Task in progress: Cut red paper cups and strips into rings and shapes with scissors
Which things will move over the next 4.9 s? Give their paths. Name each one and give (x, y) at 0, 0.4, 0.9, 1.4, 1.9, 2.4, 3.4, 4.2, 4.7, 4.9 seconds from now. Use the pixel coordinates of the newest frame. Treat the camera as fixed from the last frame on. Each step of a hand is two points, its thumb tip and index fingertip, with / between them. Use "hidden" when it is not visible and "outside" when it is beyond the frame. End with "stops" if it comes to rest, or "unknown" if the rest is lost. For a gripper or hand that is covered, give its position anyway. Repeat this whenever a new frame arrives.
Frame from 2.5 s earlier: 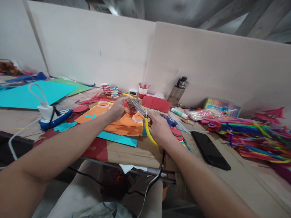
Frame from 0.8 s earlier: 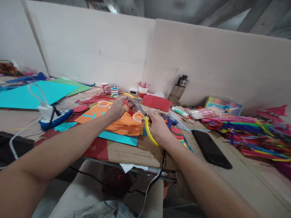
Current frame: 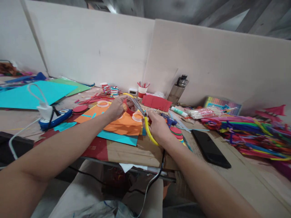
left hand: (138, 102)/(134, 104) (137, 102)/(133, 106) (139, 105)/(133, 108) (138, 104)/(133, 110) (139, 104)/(135, 103) (138, 104)/(135, 106) (138, 104)/(134, 103) (137, 101)/(131, 103) (139, 103)/(131, 105) (139, 104)/(132, 106)

